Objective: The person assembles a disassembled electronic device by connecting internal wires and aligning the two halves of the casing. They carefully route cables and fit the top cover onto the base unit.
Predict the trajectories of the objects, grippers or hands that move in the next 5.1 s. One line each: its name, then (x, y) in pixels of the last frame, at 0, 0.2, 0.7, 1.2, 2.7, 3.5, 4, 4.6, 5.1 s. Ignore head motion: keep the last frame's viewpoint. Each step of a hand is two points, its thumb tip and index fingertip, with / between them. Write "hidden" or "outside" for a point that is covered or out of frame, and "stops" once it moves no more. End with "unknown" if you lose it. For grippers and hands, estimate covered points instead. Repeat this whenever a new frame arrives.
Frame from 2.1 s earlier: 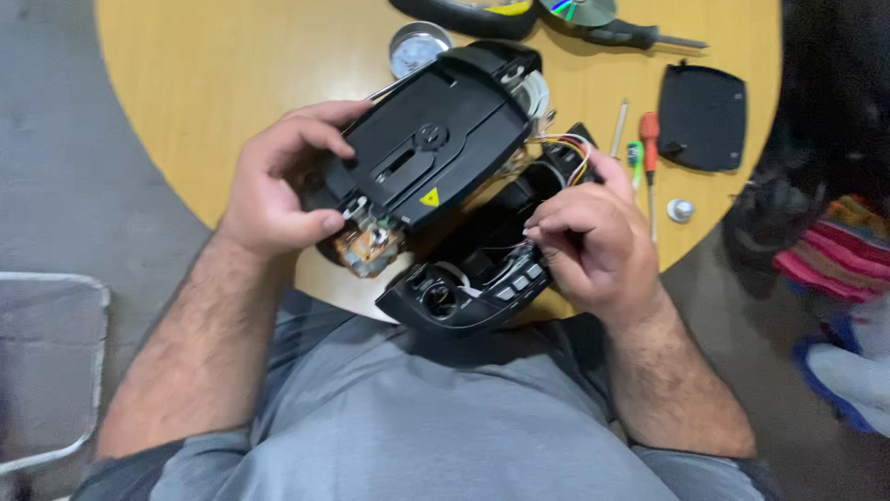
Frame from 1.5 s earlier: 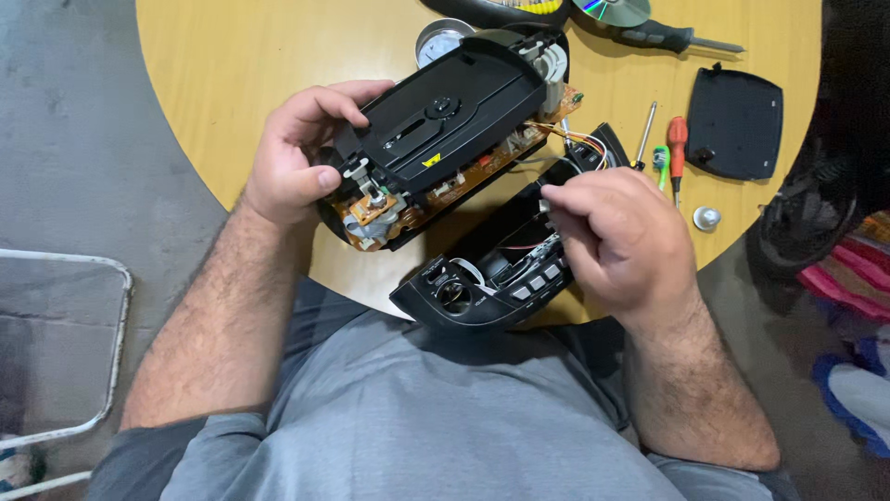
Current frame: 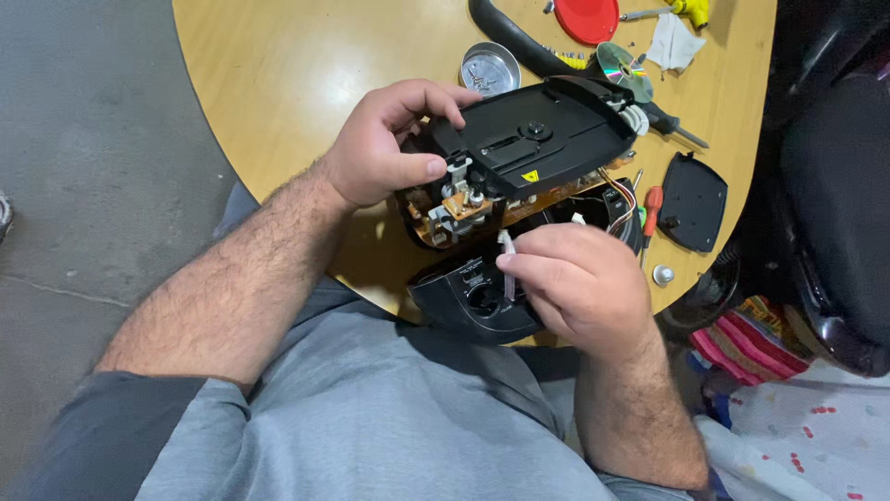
black CD player body with circuit board: (521, 153) (526, 153) (529, 165) (521, 167) (522, 174) stops
pink-white ribbon cable: (508, 267) (502, 264) (494, 254) (487, 256) (500, 275) (498, 272) (499, 274) (497, 274) (499, 282)
left hand: (447, 166)/(455, 126) (455, 165)/(460, 125) (457, 180)/(467, 139) (446, 181)/(460, 141) (450, 194)/(462, 151) (450, 194)/(460, 151) (452, 201)/(460, 155) (452, 199)/(459, 156) (451, 207)/(458, 162)
right hand: (527, 268)/(502, 258) (532, 267)/(495, 249) (493, 250)/(509, 239) (536, 252)/(522, 256) (537, 226)/(538, 226) (542, 220)/(537, 223) (542, 228)/(546, 238) (533, 233)/(534, 235) (535, 238)/(536, 244)

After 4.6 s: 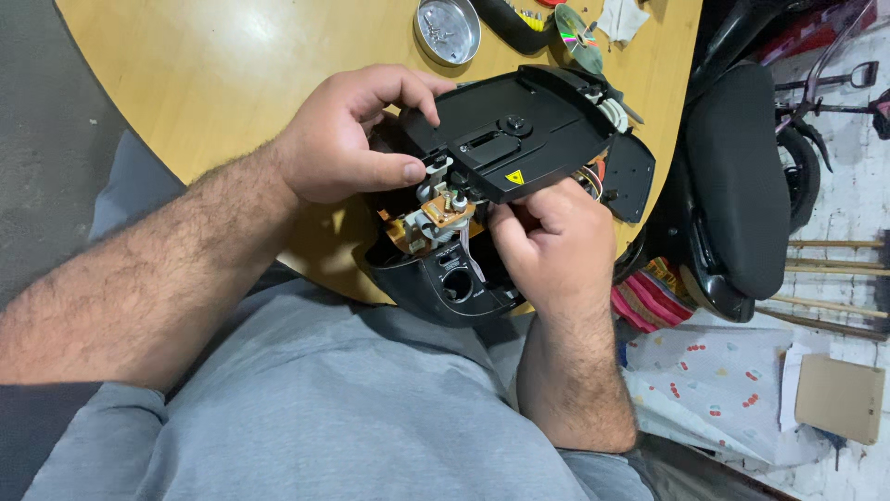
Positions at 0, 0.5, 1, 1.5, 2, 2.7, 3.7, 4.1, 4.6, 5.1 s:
black CD player body with circuit board: (498, 150) (500, 152) (496, 149) (493, 151) (493, 150) (487, 136) (491, 138) (484, 133) (490, 130) (500, 140)
pink-white ribbon cable: (467, 253) (469, 262) (467, 249) (467, 252) (472, 229) stops
grey ribbon cable with white plug: hidden hidden hidden hidden (562, 211) (562, 211) (557, 216) (612, 228) (642, 226) (611, 222)
left hand: (422, 171)/(430, 122) (422, 180)/(428, 129) (417, 168)/(423, 126) (417, 172)/(426, 128) (403, 184)/(429, 122) (393, 152)/(417, 102) (379, 149)/(414, 99) (378, 139)/(414, 96) (378, 137)/(410, 94) (381, 162)/(426, 97)
right hand: (505, 210)/(505, 212) (508, 216)/(508, 222) (506, 216)/(503, 188) (506, 208)/(496, 202) (459, 301)/(472, 251) (455, 303)/(481, 262) (555, 202)/(566, 180) (586, 207)/(593, 212) (631, 219)/(650, 218) (592, 214)/(587, 208)

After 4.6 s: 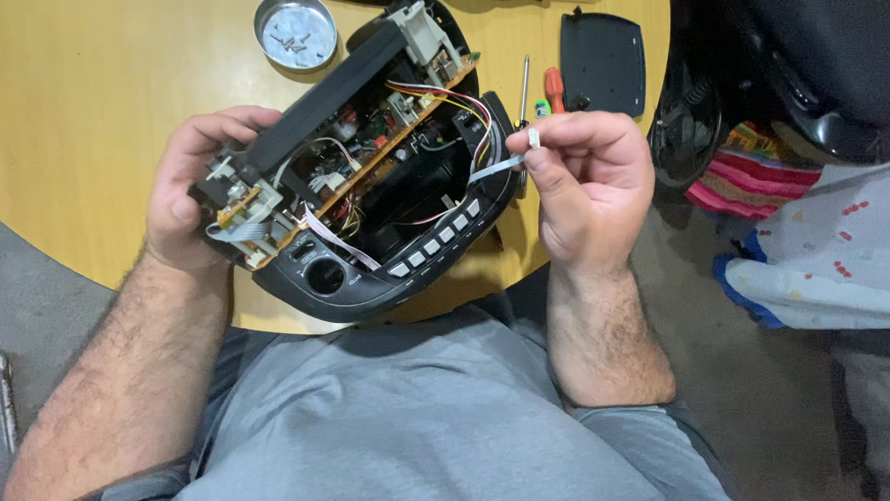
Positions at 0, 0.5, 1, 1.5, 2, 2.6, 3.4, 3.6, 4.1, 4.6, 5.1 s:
black CD player body with circuit board: (341, 128) (333, 140) (330, 143) (322, 144) (319, 147) (325, 148) stops
grey ribbon cable with white plug: (501, 166) (434, 186) (393, 185) (355, 167) (386, 170) (379, 184) stops
multicolored wire bundle with white plug: (456, 100) (456, 100) (456, 100) (456, 100) (456, 100) (435, 118) (417, 234) (432, 168) (456, 188) (453, 234) (402, 259)
left hand: (197, 207)/(246, 137) (188, 236)/(247, 135) (209, 218)/(249, 129) (216, 217)/(253, 126) (212, 221)/(243, 131) (214, 214)/(250, 126) (224, 222)/(252, 128) (227, 226)/(252, 130) (225, 222)/(253, 129) (227, 216)/(251, 127) (220, 216)/(251, 127)
right hand: (531, 148)/(554, 135) (469, 169)/(458, 166) (454, 169)/(444, 162) (442, 137)/(448, 144) (471, 135)/(455, 130) (476, 118)/(457, 115) (452, 168)/(445, 169) (464, 117)/(458, 121) (512, 154)/(473, 98) (438, 229)/(492, 193) (472, 352)/(420, 263)

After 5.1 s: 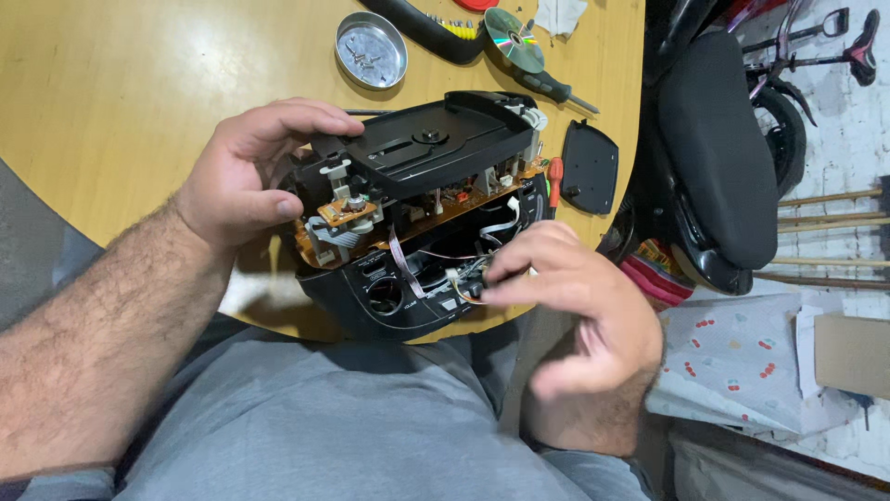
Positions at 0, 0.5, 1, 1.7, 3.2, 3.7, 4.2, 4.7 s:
grey ribbon cable with white plug: (501, 225) (501, 225) (503, 240) (516, 234) (493, 228) (512, 221) (500, 217) (499, 217)
multicolored wire bundle with white plug: (470, 294) (528, 253) (471, 251) stops
left hand: (298, 206)/(343, 129) (300, 212)/(342, 134) (306, 226)/(342, 139) (295, 217)/(329, 129) (286, 208)/(324, 121) (287, 206)/(323, 122) (285, 202)/(322, 119) (282, 198)/(324, 113)
right hand: (542, 392)/(482, 301) (591, 225)/(582, 210) (534, 230)/(527, 234) (542, 217)/(541, 224) (508, 214)/(509, 201) (535, 191)/(523, 186) (526, 180)/(517, 184) (525, 167)/(507, 173)

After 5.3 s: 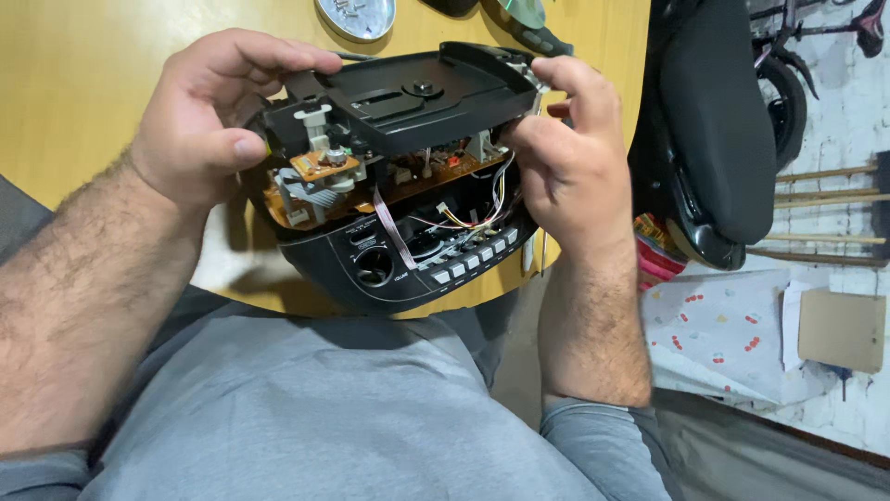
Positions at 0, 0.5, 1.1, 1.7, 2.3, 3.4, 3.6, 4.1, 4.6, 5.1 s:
black CD player body with circuit board: (403, 128) (409, 128) (407, 126) (403, 125) (397, 120) (387, 121) (386, 120) (400, 115) (398, 113) (392, 109)
multicolored wire bundle with white plug: (471, 224) (471, 224) (471, 224) (471, 224) (486, 227) (784, 266) (750, 256) (610, 201) (527, 192) (465, 159)
left hand: (260, 151)/(302, 63) (278, 138)/(306, 60) (271, 129)/(305, 57) (263, 127)/(304, 66) (255, 140)/(292, 64) (244, 135)/(282, 63) (243, 137)/(283, 64) (249, 139)/(299, 53) (253, 133)/(297, 51) (252, 127)/(292, 55)
right hand: (529, 131)/(504, 136) (521, 118)/(511, 141) (518, 118)/(513, 135) (547, 174)/(543, 150) (541, 203)/(530, 198) (669, 312)/(633, 278) (679, 316)/(609, 277) (578, 247)/(589, 176) (521, 221)/(536, 185) (491, 126)/(479, 140)

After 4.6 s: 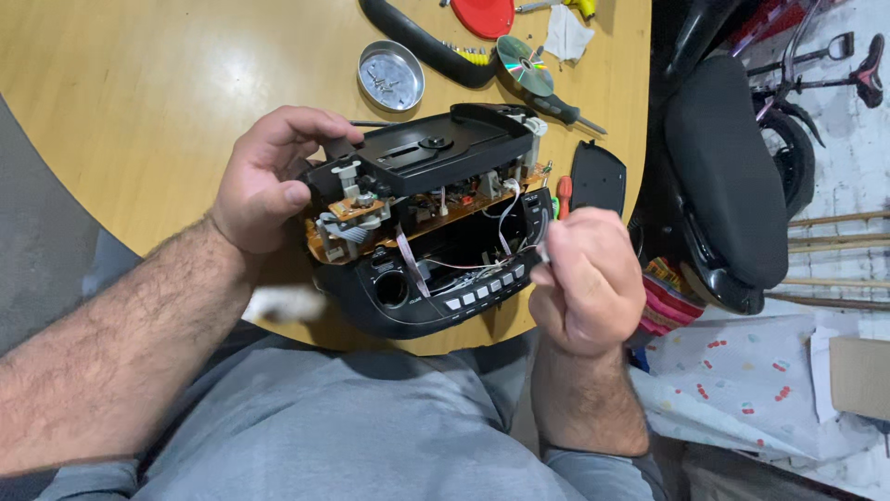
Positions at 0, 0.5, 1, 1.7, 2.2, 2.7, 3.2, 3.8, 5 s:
multicolored wire bundle with white plug: (528, 248) (493, 222) (497, 226) (473, 196) (472, 197) hidden hidden hidden (464, 202)
right hand: (528, 268)/(541, 237) (502, 187)/(491, 198) (482, 183)/(477, 197) (477, 174)/(473, 191) (469, 177)/(476, 187) (472, 156)/(479, 176) (466, 166)/(473, 175) (461, 184)/(463, 184) (460, 204)/(465, 199)

